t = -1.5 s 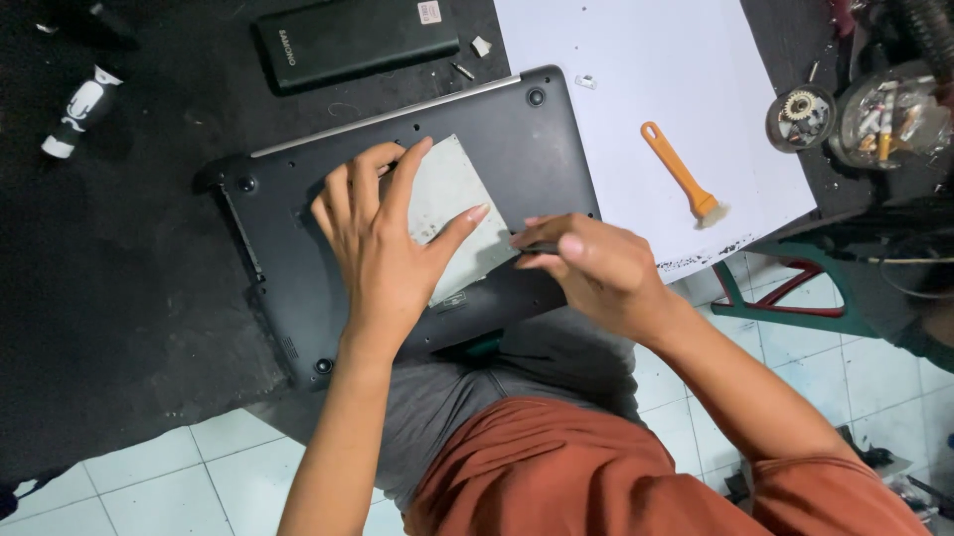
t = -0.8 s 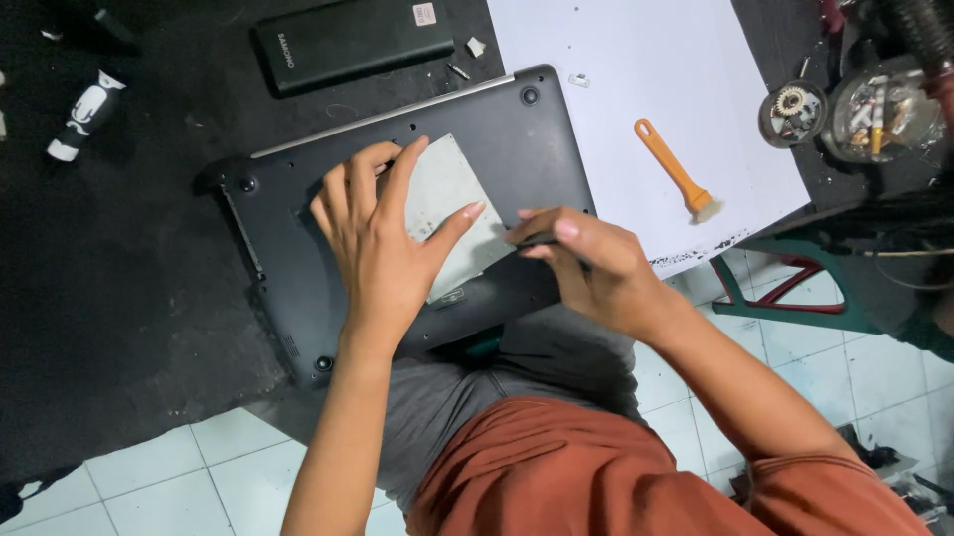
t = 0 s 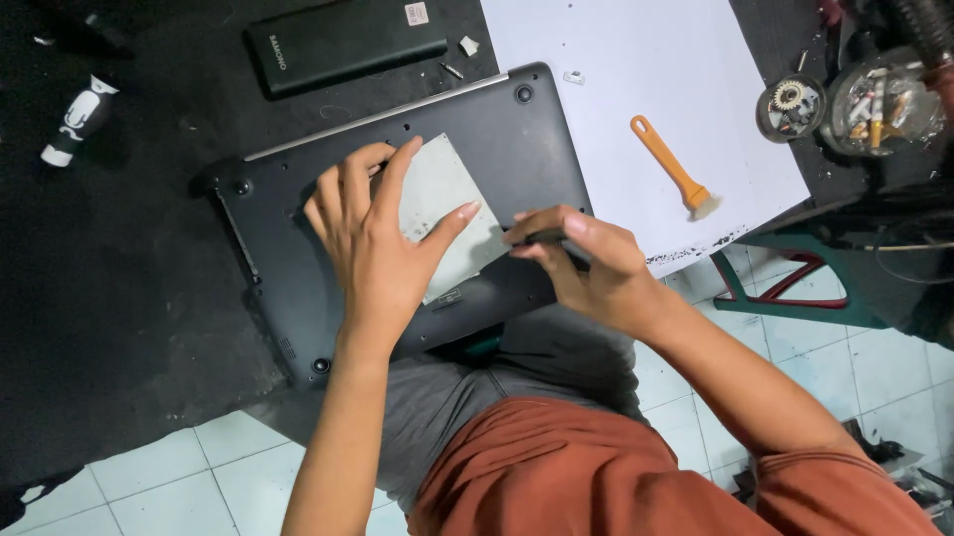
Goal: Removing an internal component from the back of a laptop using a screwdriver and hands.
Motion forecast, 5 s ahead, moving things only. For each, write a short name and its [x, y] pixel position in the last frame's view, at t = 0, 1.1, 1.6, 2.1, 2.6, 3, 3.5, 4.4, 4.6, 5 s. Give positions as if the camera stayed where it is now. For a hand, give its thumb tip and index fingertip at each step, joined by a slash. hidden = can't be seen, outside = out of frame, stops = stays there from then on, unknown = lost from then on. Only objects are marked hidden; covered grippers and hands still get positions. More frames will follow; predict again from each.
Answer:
silver optical disc drive: [435, 219] [435, 219] [442, 222] [430, 241] [433, 234] [445, 236] stops
black precision screwdriver: [541, 237] [528, 246] [617, 175] outside outside [739, 60] [803, 381] [765, 402] [761, 427] [727, 420]
left hand: [475, 202]/[421, 146] [475, 203]/[421, 145] [476, 204]/[435, 151] [425, 275]/[376, 199] [461, 296]/[370, 227] [406, 293]/[384, 271] [552, 346]/[559, 345] [529, 343]/[552, 350] [509, 333]/[531, 342] [503, 332]/[524, 335]
right hand: [534, 248]/[571, 222] [522, 253]/[550, 234] [572, 192]/[679, 141] outside outside [684, 62]/[784, 18] [687, 374]/outside [674, 401]/[630, 360] [669, 423]/[633, 377] [640, 417]/[606, 369]

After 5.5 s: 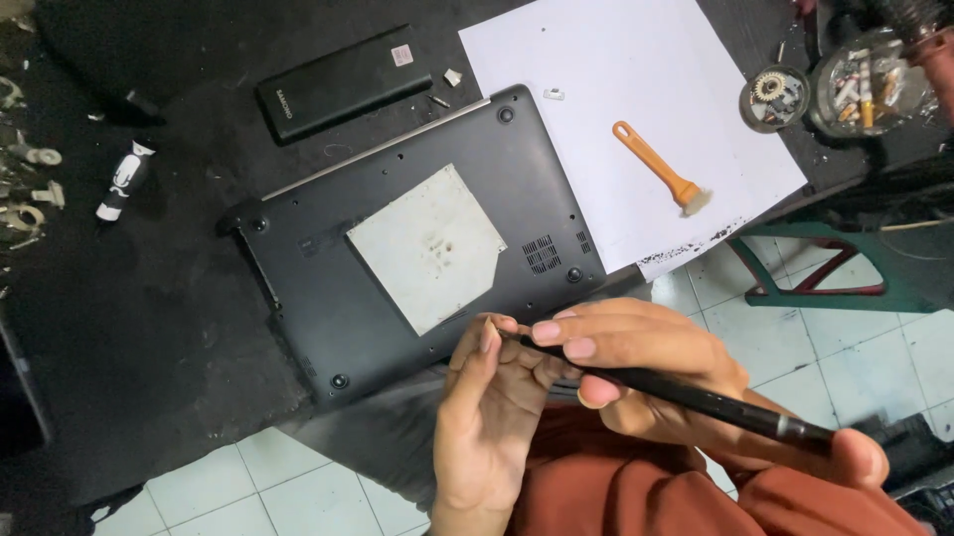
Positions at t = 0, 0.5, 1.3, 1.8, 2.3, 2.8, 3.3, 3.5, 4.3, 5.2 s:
black precision screwdriver: [674, 390] [709, 289] [533, 222] [511, 239] [513, 242] [512, 244] [510, 248] [514, 249] [501, 256] [515, 253]
left hand: [490, 332]/[513, 332] [432, 329]/[482, 284] [466, 310]/[415, 228] stops
right hand: [595, 394]/[569, 352] [642, 296]/[663, 273] [523, 236]/[555, 198] [502, 261]/[522, 229] [503, 257]/[531, 228] [507, 261]/[530, 240] [513, 254]/[525, 250] [509, 255]/[531, 246] [523, 254]/[505, 256] [521, 252]/[533, 251]

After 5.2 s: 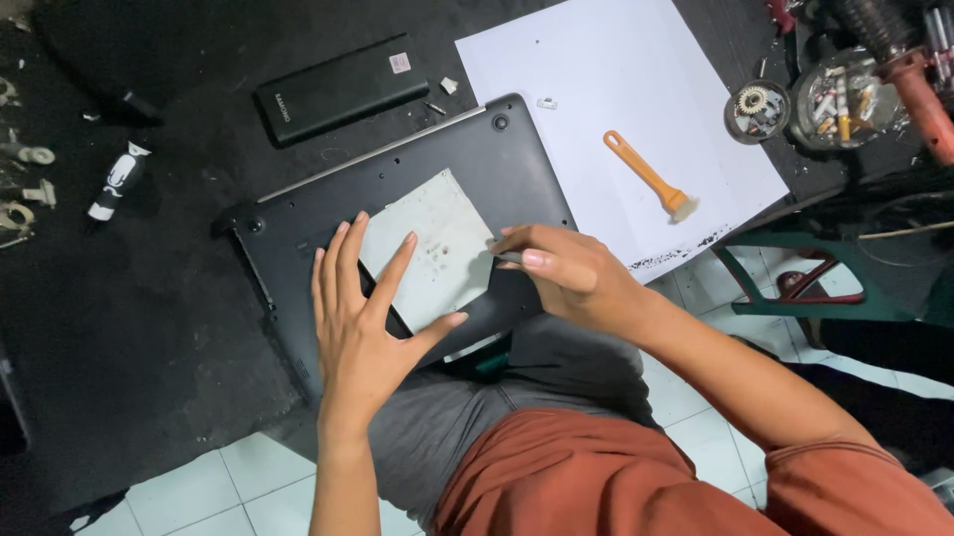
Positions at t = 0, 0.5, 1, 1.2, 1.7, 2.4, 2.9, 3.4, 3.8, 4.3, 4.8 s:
silver optical disc drive: [426, 250] [427, 251] [425, 251] [425, 252] [425, 251] [431, 252] [442, 267] [484, 289] stops
black precision screwdriver: [510, 258] [505, 255] [503, 253] [506, 250] [612, 138] [590, 169] stops
small metal bracket: [547, 103] [547, 103] [547, 103] [547, 103] [547, 103] [556, 99] [579, 113] [550, 272] [511, 287] [514, 285] [506, 282]
left hand: [465, 316]/[415, 236] [464, 314]/[415, 237] [463, 314]/[414, 237] [462, 314]/[415, 237] [463, 319]/[412, 234] [468, 263]/[412, 176] [474, 275]/[451, 251] [507, 286]/[501, 279] [510, 288]/[503, 280] [505, 284]/[501, 282] [504, 280]/[507, 275]
right hand: [516, 258]/[529, 255] [521, 255]/[518, 250] [521, 251]/[518, 252] [516, 252]/[521, 242] [601, 170]/[661, 83] [551, 110]/[553, 95] [581, 119]/[582, 103] [552, 279]/[557, 249] [493, 295]/[507, 277] [492, 307]/[501, 272] [510, 280]/[509, 291]

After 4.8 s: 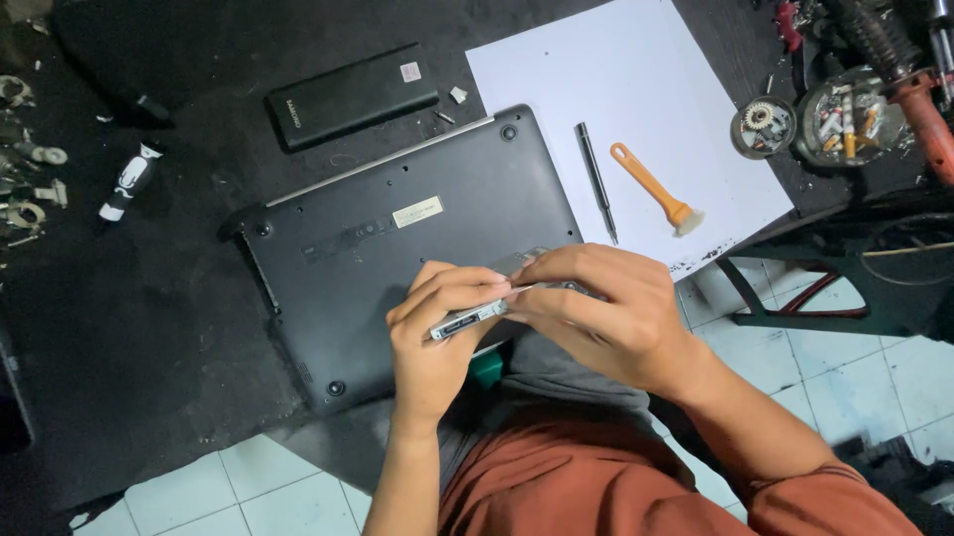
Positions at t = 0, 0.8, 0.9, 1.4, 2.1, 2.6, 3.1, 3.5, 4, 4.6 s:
silver optical disc drive: [492, 304] [494, 307] [492, 305] [493, 302] [491, 299] [488, 297] [487, 298] [501, 285] stops
black precision screwdriver: [596, 182] [596, 182] [596, 182] [596, 182] [596, 182] [596, 182] [596, 182] [596, 182] [615, 102] outside
left hand: [510, 291]/[513, 287] [521, 312]/[506, 297] [517, 307]/[506, 299] [515, 303]/[503, 296] [513, 301]/[503, 291] [512, 293]/[501, 286] [511, 296]/[500, 287] [516, 296]/[504, 282] [515, 300]/[500, 281] [509, 302]/[500, 283]
right hand: [516, 292]/[515, 303] [524, 290]/[516, 303] [524, 289]/[515, 302] [520, 290]/[514, 293] [515, 289]/[510, 291] [512, 283]/[504, 285] [514, 284]/[508, 287] [591, 167]/[599, 156] [616, 92]/[617, 115] outside

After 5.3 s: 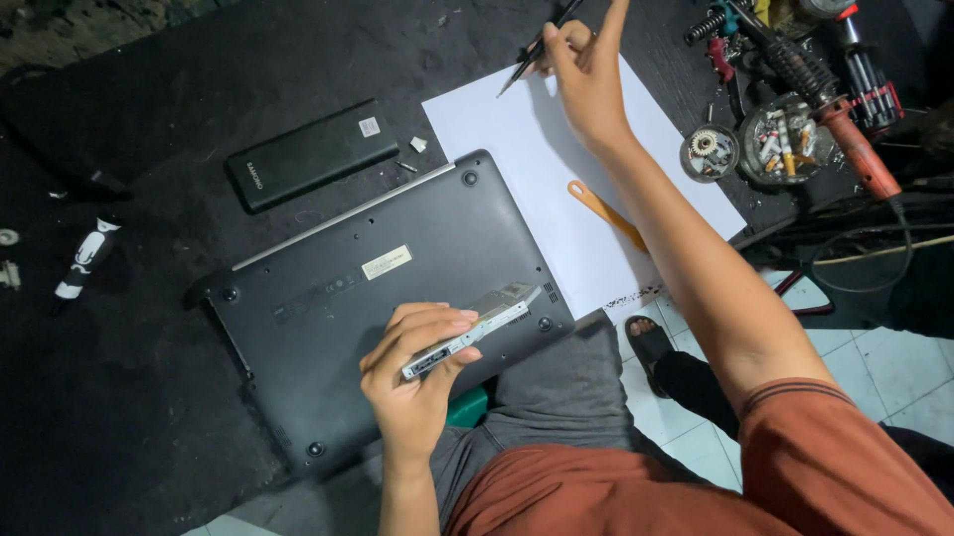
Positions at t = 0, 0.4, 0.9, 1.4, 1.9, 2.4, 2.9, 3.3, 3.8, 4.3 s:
silver optical disc drive: [473, 331] [465, 327] [463, 334] [460, 333] [455, 335] [451, 332] [452, 333] [454, 333] stops
black precision screwdriver: [541, 43] [567, 130] [555, 222] [549, 231] [569, 248] [561, 271] [561, 308] [582, 243] [570, 234] [524, 238]
left hand: [479, 349]/[468, 330] [478, 346]/[458, 321] [493, 332]/[463, 318] [478, 322]/[470, 315] [477, 320]/[470, 322] [483, 322]/[470, 324] [486, 327]/[469, 322] [491, 331]/[468, 318] [490, 326]/[459, 311] [491, 331]/[438, 305]
right hand: [549, 27]/outside [556, 148]/[625, 39] [544, 236]/[631, 140] [538, 244]/[637, 153] [551, 261]/[664, 194] [537, 285]/[648, 220] [564, 329]/[536, 298] [555, 263]/[675, 184] [548, 246]/[659, 176] [515, 249]/[596, 155]

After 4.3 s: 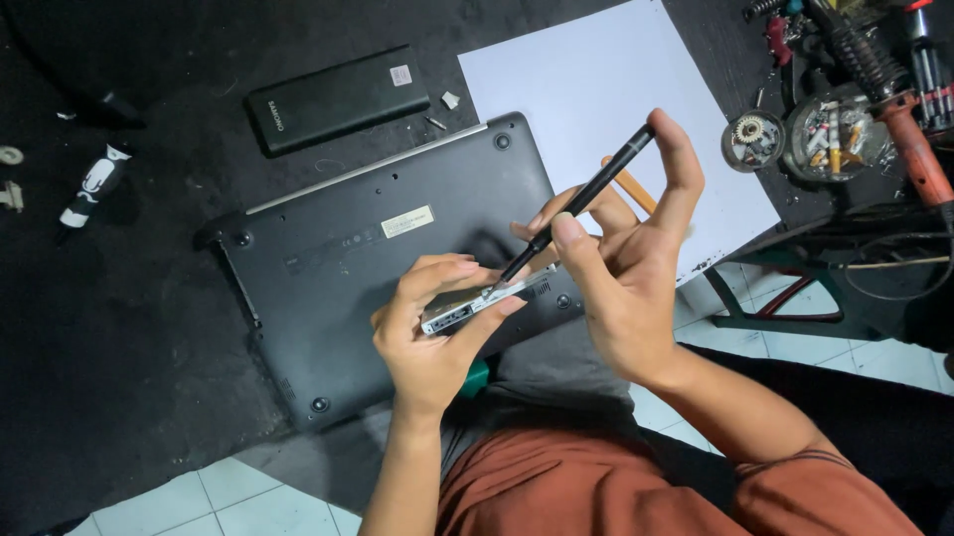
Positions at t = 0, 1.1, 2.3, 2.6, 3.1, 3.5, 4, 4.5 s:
silver optical disc drive: [486, 298] [483, 300] [475, 309] stops
black precision screwdriver: [575, 205] [615, 264] [548, 305] [550, 293] [554, 308] [554, 303] [557, 302] [557, 311]
left hand: [518, 304]/[468, 271] [524, 296]/[473, 285] [519, 293]/[496, 295] [519, 299]/[494, 297] [525, 297]/[492, 305] [515, 304]/[487, 301] [514, 302]/[491, 298] [507, 298]/[489, 293]
right hand: [558, 218]/[660, 124] [575, 272]/[715, 257] [562, 332]/[560, 304] [553, 322]/[572, 298] [524, 332]/[591, 310] [543, 320]/[591, 306] [547, 299]/[604, 302] [578, 330]/[514, 316]

